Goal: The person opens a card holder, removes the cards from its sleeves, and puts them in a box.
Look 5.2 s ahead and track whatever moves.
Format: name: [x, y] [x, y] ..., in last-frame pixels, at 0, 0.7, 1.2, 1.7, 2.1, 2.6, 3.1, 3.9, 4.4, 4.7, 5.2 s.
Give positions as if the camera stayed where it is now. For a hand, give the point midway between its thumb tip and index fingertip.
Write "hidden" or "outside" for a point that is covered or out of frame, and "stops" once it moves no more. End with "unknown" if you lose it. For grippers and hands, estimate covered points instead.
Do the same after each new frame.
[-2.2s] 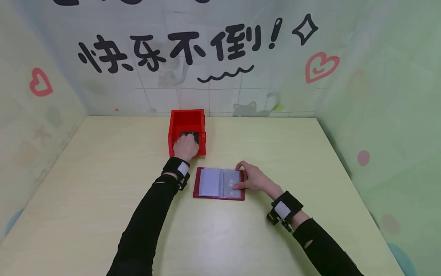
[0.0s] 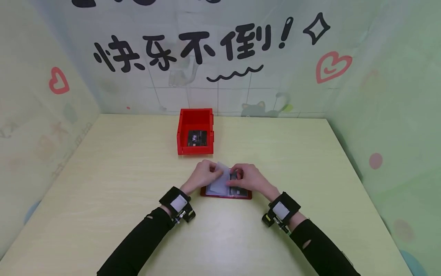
black VIP card: [238, 182] [238, 182] [238, 182] [238, 182] [238, 182] [237, 182] [237, 182] [223, 181] [211, 170] [204, 160] [198, 136]
left hand: [218, 173] [219, 170] [224, 171] [225, 170] [227, 169] [229, 170] [229, 171] [217, 168] [208, 160] [203, 153] [194, 132]
right hand: [225, 178] [236, 176] stops

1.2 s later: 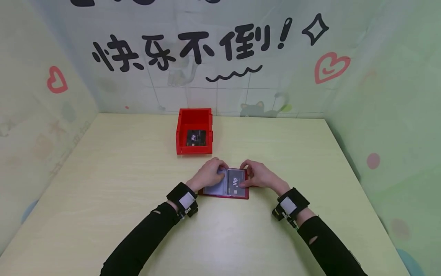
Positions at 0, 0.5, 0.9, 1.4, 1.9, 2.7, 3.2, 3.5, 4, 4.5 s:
black VIP card: [236, 182] [236, 182] [236, 182] [236, 182] [236, 182] [222, 180] [210, 170] [203, 159] [197, 136] [198, 137]
left hand: [223, 171] [224, 170] [226, 169] [228, 170] [228, 171] [216, 168] [207, 160] [202, 152] [193, 132] [196, 136]

